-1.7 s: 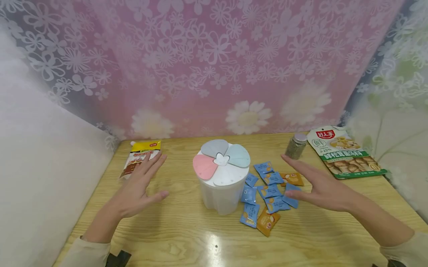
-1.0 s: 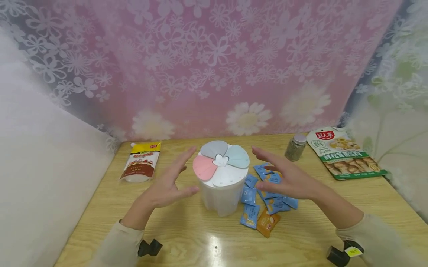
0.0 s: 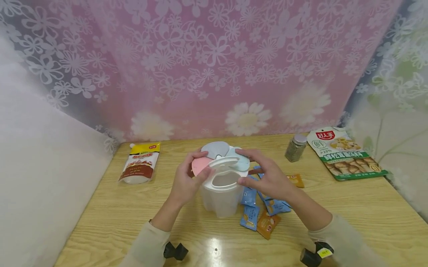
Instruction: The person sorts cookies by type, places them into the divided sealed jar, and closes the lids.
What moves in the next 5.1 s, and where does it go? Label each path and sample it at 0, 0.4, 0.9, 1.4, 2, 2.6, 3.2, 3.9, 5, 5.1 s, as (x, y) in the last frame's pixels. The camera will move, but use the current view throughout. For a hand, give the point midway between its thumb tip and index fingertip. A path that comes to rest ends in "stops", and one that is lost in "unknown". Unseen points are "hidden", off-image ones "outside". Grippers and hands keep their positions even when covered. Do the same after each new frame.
orange cookie packet: (293, 180) (293, 180) (293, 180) (293, 180) (293, 180) (292, 177) (297, 164) (291, 165) (247, 152) (240, 154)
left hand: (214, 161) (212, 156) (211, 156) stops
right hand: (241, 164) (245, 163) (264, 169) (289, 172) (299, 175) (299, 179) (305, 169) (297, 167) (256, 160) (249, 162)

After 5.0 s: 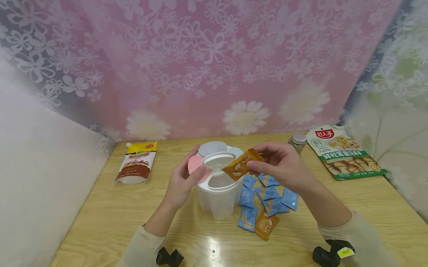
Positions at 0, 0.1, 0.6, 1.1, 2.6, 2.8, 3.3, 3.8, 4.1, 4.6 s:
orange cookie packet: (266, 226) (266, 226) (266, 226) (266, 226) (265, 225) (264, 224) (264, 219) (265, 207) (262, 197) (253, 176)
right hand: (254, 161) (247, 163) (237, 168) (252, 174) (267, 220) (267, 220) (271, 218) (272, 202) (271, 194) (263, 176)

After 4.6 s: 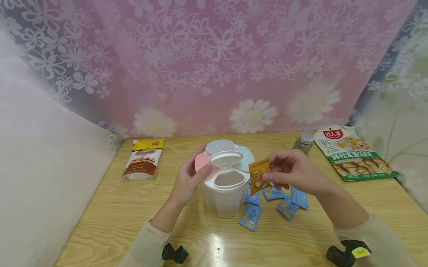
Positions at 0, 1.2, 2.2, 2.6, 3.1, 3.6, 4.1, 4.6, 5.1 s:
orange cookie packet: (260, 176) (226, 182) (226, 182) hidden hidden hidden hidden hidden hidden
left hand: (213, 155) (213, 153) (213, 155) (221, 166) (220, 165) (210, 157) (215, 161) (217, 164) (211, 154)
right hand: (270, 175) (250, 154) (243, 151) (241, 159) (244, 158) (246, 159) (245, 165) stops

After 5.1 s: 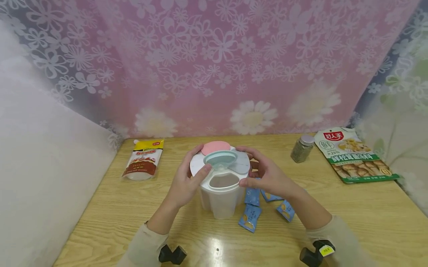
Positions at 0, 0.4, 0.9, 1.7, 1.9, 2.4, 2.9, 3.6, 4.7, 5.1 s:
blue cookie packet: (253, 182) (253, 182) (253, 182) (253, 180) (253, 178) (257, 175) (262, 162) (266, 159) (225, 175) hidden
right hand: (243, 165) (253, 165) (253, 168) (254, 174) (255, 175) (257, 170) (266, 161) (272, 160) (238, 173) (245, 174)

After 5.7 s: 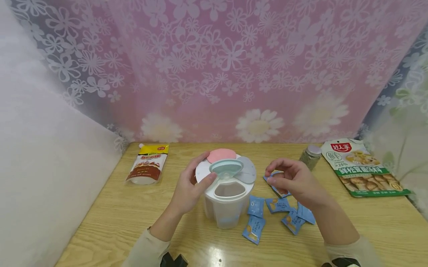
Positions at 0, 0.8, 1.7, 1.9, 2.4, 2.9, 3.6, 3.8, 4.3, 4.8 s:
blue cookie packet: (270, 179) (270, 179) (273, 179) (276, 178) (276, 177) (275, 170) (273, 172) (274, 171) (279, 167) (267, 170)
right hand: (273, 177) (281, 173) (277, 175) (277, 177) (277, 176) (278, 169) (278, 167) (280, 167) (284, 164) (277, 170)

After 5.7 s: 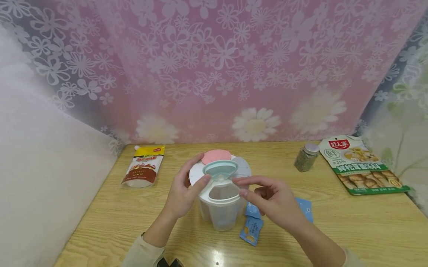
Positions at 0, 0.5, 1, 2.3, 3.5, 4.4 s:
blue cookie packet: (277, 193) (277, 193) (277, 193) (276, 191) (272, 184) (243, 172)
right hand: (244, 187) (260, 182) (277, 179) (278, 189) (278, 177) (262, 164)

